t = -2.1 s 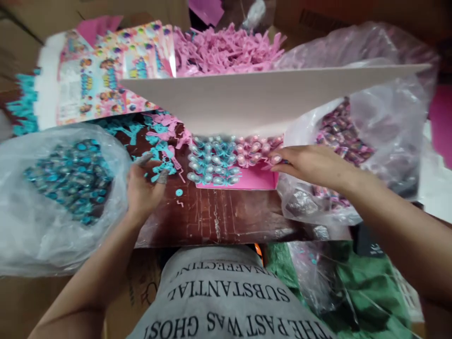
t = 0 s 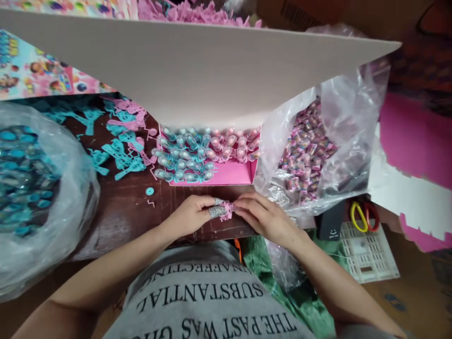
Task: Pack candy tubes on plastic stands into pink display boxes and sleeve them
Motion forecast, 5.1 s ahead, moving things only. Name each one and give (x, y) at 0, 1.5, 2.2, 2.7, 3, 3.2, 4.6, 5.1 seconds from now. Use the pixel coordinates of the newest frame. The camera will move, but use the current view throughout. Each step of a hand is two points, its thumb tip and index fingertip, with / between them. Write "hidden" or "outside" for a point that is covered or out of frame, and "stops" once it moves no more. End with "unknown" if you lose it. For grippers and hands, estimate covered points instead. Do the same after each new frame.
pink plastic stand: (226, 210) (215, 208) (217, 212) (216, 212) (216, 214) (217, 219) hidden (224, 168)
pink candy tube: (237, 205) (227, 201) (226, 199) (232, 204) (229, 203) (230, 208) hidden hidden
pink candy tube: hidden hidden (240, 219) (233, 217) (233, 223) (232, 229) hidden hidden
left hand: (222, 212)/(229, 215) (223, 219)/(221, 213) (221, 219)/(222, 214) (215, 215)/(213, 215) (219, 221)/(219, 218) (221, 230)/(224, 215) (143, 154)/(127, 145) unknown
right hand: (240, 216)/(233, 207) (274, 179)/(274, 172) (242, 224)/(235, 214) (237, 214)/(233, 219) (241, 225)/(238, 215) (247, 225)/(242, 188) unknown

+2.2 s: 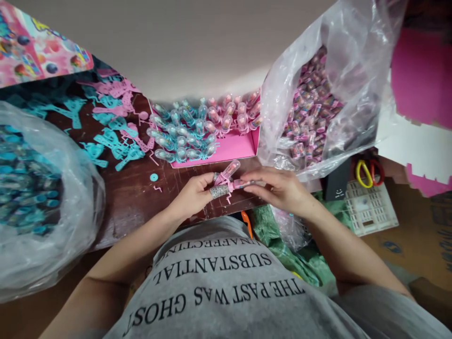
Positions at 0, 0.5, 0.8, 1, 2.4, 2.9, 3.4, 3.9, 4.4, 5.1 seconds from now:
pink plastic stand: (224, 183) (223, 182) (223, 184) (226, 188) hidden (226, 136) stops
pink plastic stand: hidden hidden hidden hidden hidden hidden (195, 190) (214, 187) (222, 186) (230, 185)
pink candy tube: (249, 184) (241, 185) (243, 189) (243, 193) hidden hidden hidden hidden hidden hidden
pink candy tube: hidden hidden hidden hidden hidden hidden (232, 182) (225, 186) (233, 174) (245, 175)
pink candy tube: hidden hidden hidden hidden hidden hidden hidden hidden (302, 145) (247, 190)
left hand: (229, 188)/(229, 184) (223, 185)/(221, 186) (228, 190)/(227, 188) (231, 196)/(232, 183) (137, 135)/(117, 127) unknown
right hand: (252, 188)/(244, 180) (245, 180)/(241, 187) (251, 189)/(246, 181) (258, 187)/(249, 149) unknown

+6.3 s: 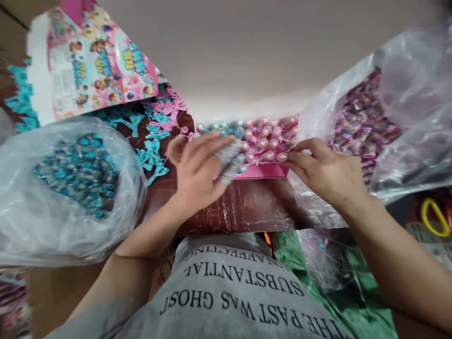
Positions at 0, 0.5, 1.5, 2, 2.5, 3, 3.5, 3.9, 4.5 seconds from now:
pink plastic stand: hidden hidden (243, 212) (243, 208) (245, 203) (250, 198) (240, 209) (243, 217) (257, 171)
pink candy tube: hidden hidden (254, 211) (251, 208) (254, 194) (258, 185) (249, 193) (257, 209) (268, 171)
pink candy tube: hidden hidden hidden hidden hidden (312, 191) (255, 215) (255, 221) hidden
left hand: (223, 158)/(222, 149) (181, 145)/(175, 135) (239, 209)/(243, 213) (234, 207)/(243, 206) (246, 209)/(246, 201) (259, 204)/(253, 202) (252, 214)/(250, 210) (238, 216)/(240, 211) (230, 183)/(240, 174)
right hand: (285, 160)/(284, 154) (324, 151)/(334, 129) (254, 215)/(246, 208) (251, 208)/(246, 206) (327, 149)/(326, 147) (307, 191)/(303, 176) (271, 221)/(256, 214) (260, 222)/(255, 218) (270, 176)/(265, 170)

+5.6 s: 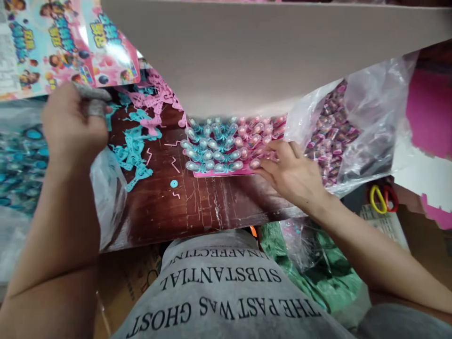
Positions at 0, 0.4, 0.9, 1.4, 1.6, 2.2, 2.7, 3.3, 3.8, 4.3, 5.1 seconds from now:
pink plastic stand: hidden hidden (163, 185) (234, 210) (241, 214) (247, 207) (250, 201) (244, 198) (243, 194) (232, 199) (219, 194)
pink candy tube: hidden hidden hidden (251, 203) (256, 204) (262, 206) (259, 200) (253, 187) (241, 176) (230, 181) (215, 179)
pink candy tube: hidden hidden hidden hidden hidden hidden hidden (325, 161) (267, 199) (254, 207) (251, 201)
left hand: (118, 102)/(112, 98) (167, 147)/(171, 136) (169, 192)/(175, 179) (227, 213)/(221, 202) (239, 221)/(240, 218) (242, 207)/(247, 211) (241, 198)/(247, 198) (252, 208)/(247, 203) (256, 205)/(240, 185) (243, 208)/(230, 187) (233, 205)/(223, 196)
right hand: (258, 167)/(259, 166) (251, 173)/(248, 165) (316, 152)/(319, 145) (256, 210)/(255, 198) (248, 215)/(244, 201) (257, 214)/(254, 202) (262, 202)/(261, 202) (314, 165)/(312, 153) (265, 207)/(265, 195) (249, 211)/(247, 205) (251, 209)/(252, 199)

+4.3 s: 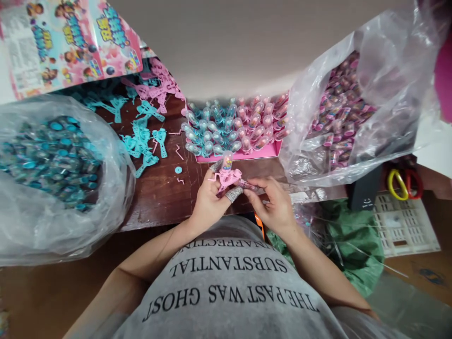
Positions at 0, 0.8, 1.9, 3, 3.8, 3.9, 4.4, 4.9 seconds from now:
pink display box with printed lid: (237, 120) (237, 120) (237, 120) (237, 120) (237, 120) (237, 120) (236, 135) (236, 121)
pink plastic stand: (229, 178) (216, 174) (232, 188) (270, 142) (278, 143) (278, 143) hidden hidden
pink candy tube: (227, 162) (212, 160) (246, 181) (276, 141) hidden hidden hidden hidden
left hand: (240, 187)/(228, 168) (231, 185)/(221, 177) (235, 193)/(239, 187) (243, 145)/(252, 146) (223, 137)/(230, 118) unknown
right hand: (246, 190)/(244, 184) (248, 188)/(250, 179) (248, 194)/(245, 192) (279, 149)/(279, 148) (301, 147)/(300, 129) (333, 125)/(331, 103) (309, 147)/(305, 143) (297, 125)/(300, 127)

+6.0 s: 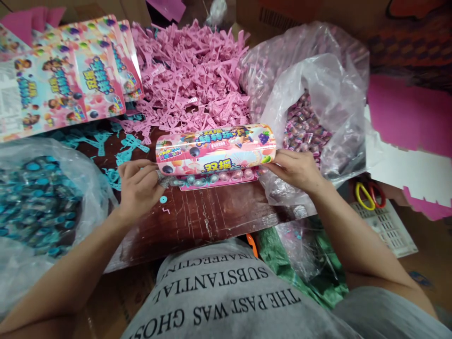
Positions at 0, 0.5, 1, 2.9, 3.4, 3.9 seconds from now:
left hand: (168, 178)/(160, 184) (173, 185)/(171, 188) (146, 158)/(138, 130) (206, 178)/(217, 159) (208, 173)/(216, 159) (211, 164)/(220, 149)
right hand: (264, 164)/(267, 166) (262, 171)/(260, 170) (281, 137)/(273, 113) unknown

